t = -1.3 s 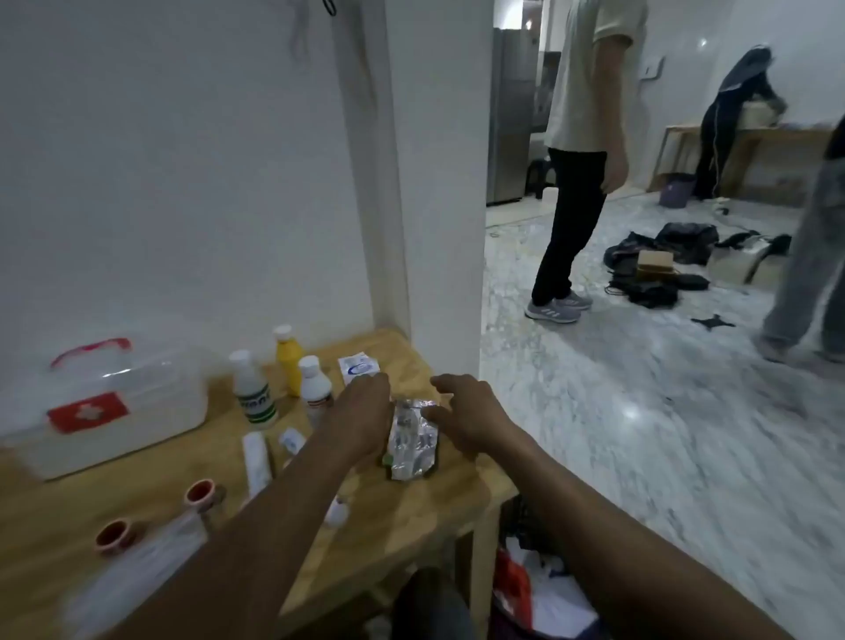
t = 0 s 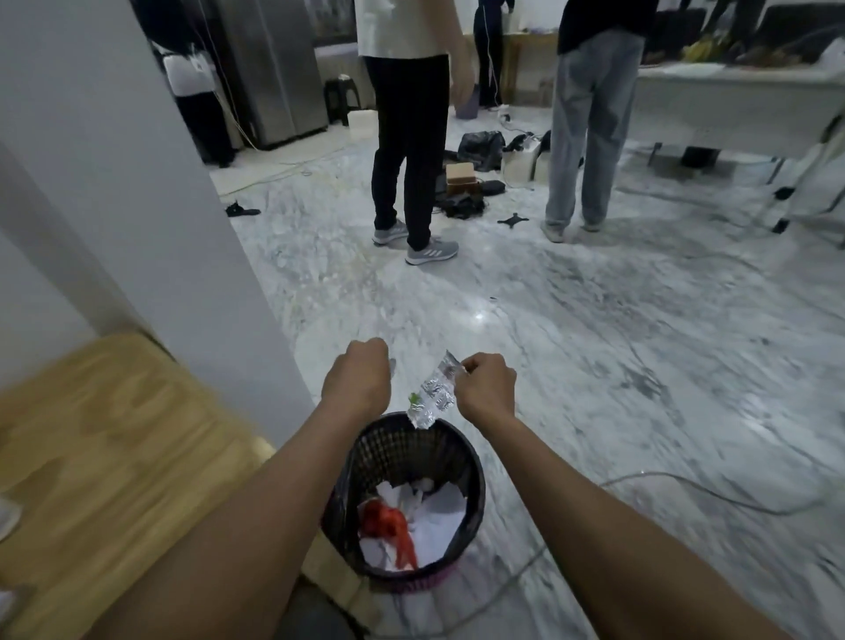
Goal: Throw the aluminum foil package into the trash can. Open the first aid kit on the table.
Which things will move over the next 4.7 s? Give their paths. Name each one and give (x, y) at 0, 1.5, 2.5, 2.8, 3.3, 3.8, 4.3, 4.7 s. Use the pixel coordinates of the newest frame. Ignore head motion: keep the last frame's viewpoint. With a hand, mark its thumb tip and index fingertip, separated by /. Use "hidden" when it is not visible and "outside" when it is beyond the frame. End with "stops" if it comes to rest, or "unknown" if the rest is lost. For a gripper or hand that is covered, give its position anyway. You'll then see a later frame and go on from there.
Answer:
silver foil package: (436, 391) (357, 616) hidden hidden hidden hidden hidden hidden
left hand: (388, 362)/(376, 369) (250, 307)/(217, 277) unknown
right hand: (472, 377)/(460, 377) (295, 293)/(317, 281) outside outside outside outside outside outside

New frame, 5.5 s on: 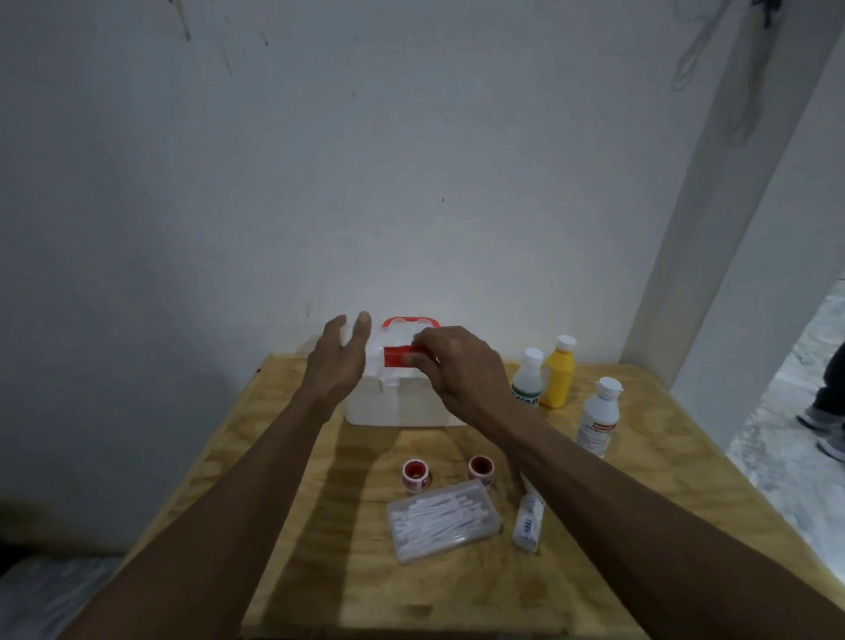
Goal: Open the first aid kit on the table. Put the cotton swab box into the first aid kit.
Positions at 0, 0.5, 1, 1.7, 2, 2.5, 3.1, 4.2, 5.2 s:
first aid kit with clear lid and red latch: (408, 375) (413, 355) stops
clear cotton swab box: (444, 519) (444, 519) (444, 519) (444, 519) (444, 519) (435, 521) (446, 339) hidden hidden
left hand: (367, 310)/(349, 313) (365, 314)/(348, 317) (371, 334)/(353, 329) (369, 339)/(352, 332) (371, 339)/(355, 337) (382, 354)/(355, 334) (373, 345)/(358, 333) (385, 341)/(372, 327) (384, 339)/(373, 329)
right hand: (405, 348)/(413, 342) (413, 238)/(420, 233) (421, 210)/(427, 204) (432, 225)/(435, 209) (421, 304)/(420, 284) (445, 541)/(416, 486) (428, 347)/(448, 309) (417, 386)/(433, 364) (404, 321)/(424, 357)

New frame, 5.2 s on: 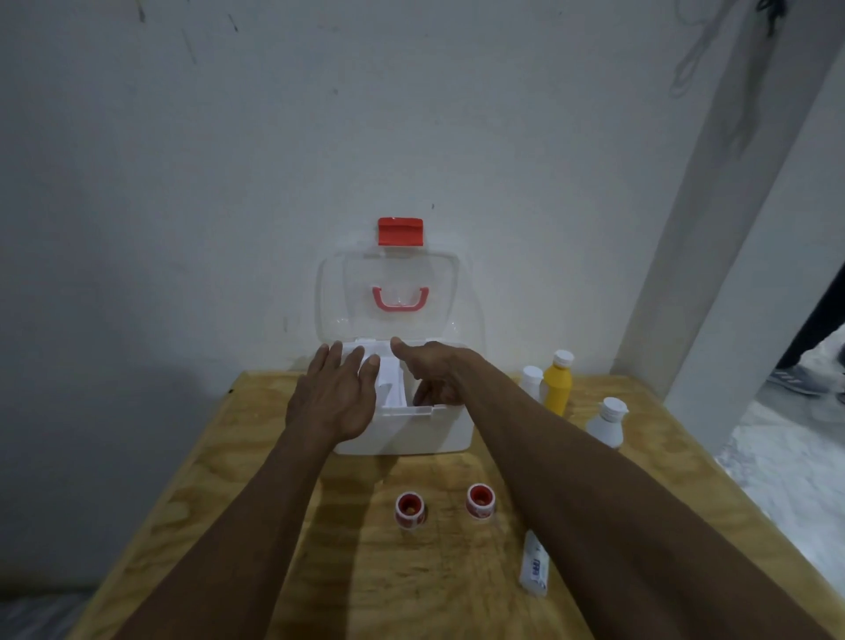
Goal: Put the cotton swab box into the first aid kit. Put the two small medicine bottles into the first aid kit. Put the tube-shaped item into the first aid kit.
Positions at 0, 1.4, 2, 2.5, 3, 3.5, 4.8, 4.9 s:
small red and white tape roll: (409, 509) (409, 509) (407, 510) (331, 351) (347, 360) (350, 364) stops
small red and white tape roll: (481, 500) hidden (467, 497) (382, 345) (361, 356) stops
left hand: (372, 359)/(358, 346) (415, 481)/(403, 465) (422, 519)/(419, 503) (342, 351)/(332, 349) (350, 362)/(344, 355) (348, 360)/(345, 353) (566, 548)/(528, 559) (563, 549)/(526, 567)
right hand: (393, 338)/(414, 374) (476, 499)/(474, 468) (463, 500)/(468, 498) (374, 348)/(381, 345) (358, 355)/(361, 346) (359, 359)/(360, 349) (526, 484)/(543, 471) (521, 488)/(554, 479)

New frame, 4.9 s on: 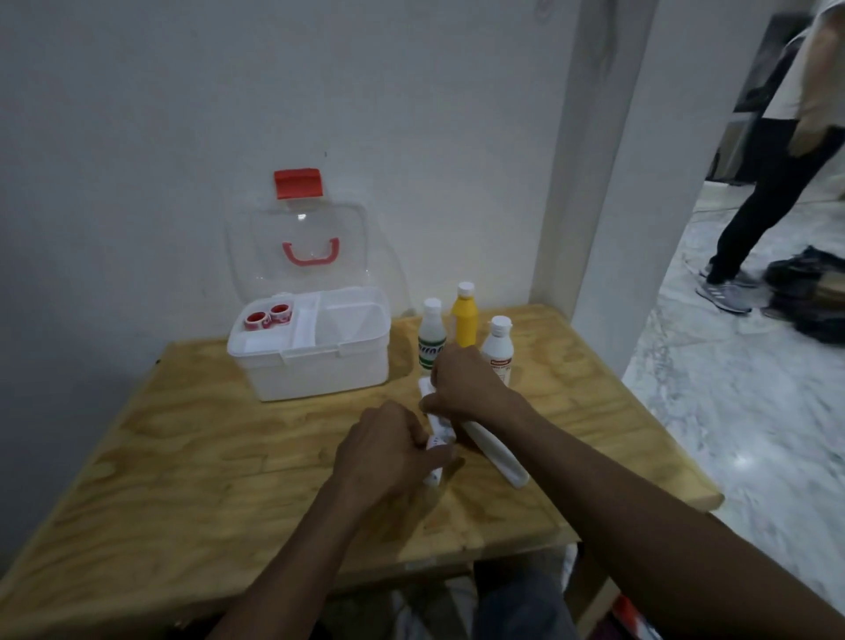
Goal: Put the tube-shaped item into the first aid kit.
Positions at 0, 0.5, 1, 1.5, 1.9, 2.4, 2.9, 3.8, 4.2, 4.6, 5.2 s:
short white gauze roll: (434, 465) (329, 378) hidden hidden hidden (256, 340) stops
slim white gauze roll: (436, 410) (382, 368) (292, 310) (301, 327) stops
gauze roll with blue print: (484, 410) (484, 410) (484, 410) (484, 410) (484, 410) (484, 410) (490, 411) (429, 345) (358, 281) (347, 317) (346, 331)
thick white gauze roll: (498, 454) (498, 454) (498, 454) (498, 454) (498, 454) (498, 454) (502, 450) (375, 364) (322, 294) (327, 322) hidden
left hand: (453, 445)/(424, 465) (341, 369)/(331, 378) (270, 308)/(247, 323) (271, 325)/(256, 322) (277, 309)/(253, 314) (390, 339)/(379, 334) (494, 419)/(470, 428) (379, 355)/(367, 314) (324, 283)/(315, 259) (333, 329)/(329, 318) (310, 318)/(328, 321)
right hand: (425, 404)/(447, 390) (374, 362)/(382, 335) (289, 312)/(302, 295) (298, 318)/(308, 304) (301, 312)/(314, 301) (448, 353)/(452, 341) (508, 423)/(501, 399) (426, 360)/(425, 282) (353, 274)/(350, 247) (345, 323)/(340, 308) (341, 337)/(337, 302)

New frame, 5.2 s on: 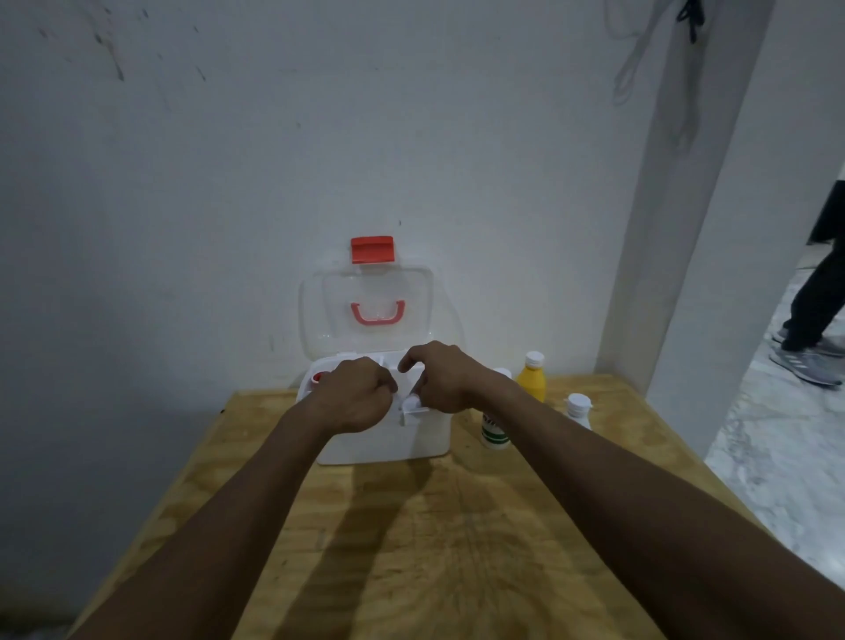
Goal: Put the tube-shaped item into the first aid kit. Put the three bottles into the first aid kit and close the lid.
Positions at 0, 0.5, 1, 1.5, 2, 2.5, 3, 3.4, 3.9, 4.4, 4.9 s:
white bottle with green label: (495, 416) (495, 416) (495, 416) (509, 410) (517, 388) (392, 338) (401, 376) stops
white bottle with red label: (577, 413) (577, 413) (577, 413) (582, 440) (574, 400) (438, 343) (433, 381) stops
yellow bottle with white cap: (531, 379) (531, 379) (531, 379) (531, 379) (531, 379) (531, 379) (531, 379) (531, 379) (531, 379) (529, 392) (450, 302)
left hand: (379, 384)/(394, 386) (377, 382)/(392, 375) (490, 365)/(478, 324) (514, 395)/(506, 361) (520, 361)/(514, 340) (401, 317)/(394, 294) (410, 365)/(404, 344) (403, 373)/(398, 352) (390, 359)/(375, 339) (362, 383)/(348, 370) (362, 384)/(349, 372)
right hand: (407, 405)/(403, 367) (432, 389)/(409, 362) (557, 343)/(545, 327) (560, 409)/(566, 383) (561, 368)/(572, 360) (425, 320)/(438, 306) (423, 376)/(431, 362) (425, 381)/(431, 365) (453, 344)/(452, 325) (540, 373)/(531, 361) (465, 263)/(463, 251)

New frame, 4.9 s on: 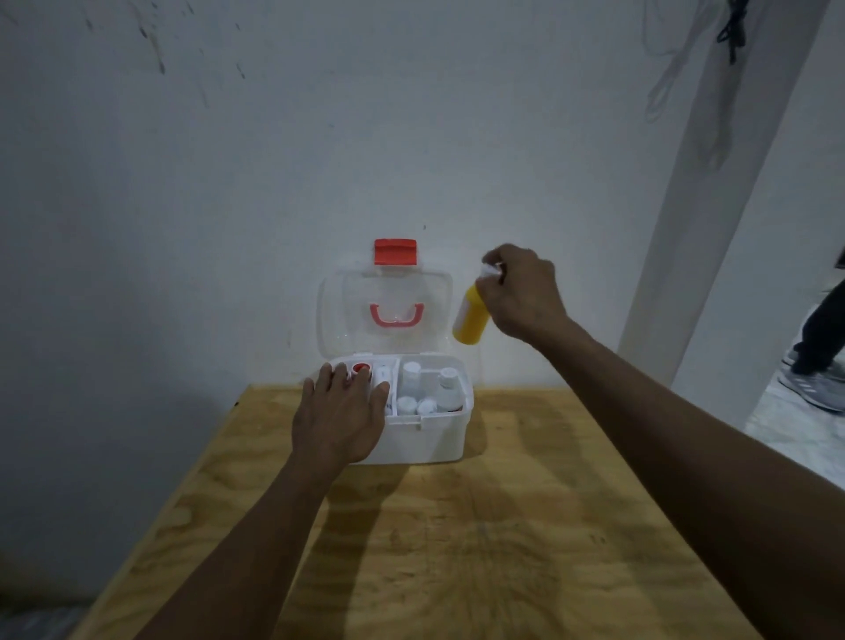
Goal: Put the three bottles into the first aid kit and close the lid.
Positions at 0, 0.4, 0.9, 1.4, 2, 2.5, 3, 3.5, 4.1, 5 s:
first aid kit with clear lid and red latch: (397, 383) (397, 383) (397, 383) (397, 383) (394, 383) (395, 398) (394, 408) (394, 409) (394, 407) (406, 383)
yellow bottle with white cap: (474, 309) (429, 362) (431, 374) (431, 377) (431, 377) (431, 377) hidden hidden hidden hidden
left hand: (381, 385)/(366, 372) (378, 386)/(364, 368) (380, 387)/(365, 367) (378, 386)/(364, 366) (378, 380)/(358, 356) (340, 342)/(341, 327) (361, 386)/(358, 360) (386, 415)/(366, 366) (386, 421)/(366, 369) (397, 390)/(381, 343)
right hand: (491, 271)/(489, 259) (430, 338)/(427, 322) (434, 361)/(437, 352) (418, 270)/(426, 252) (409, 247)/(413, 247) (414, 350)/(415, 343) (412, 433)/(410, 410) (406, 413)/(427, 365) (405, 417)/(436, 367) (417, 384)/(445, 345)

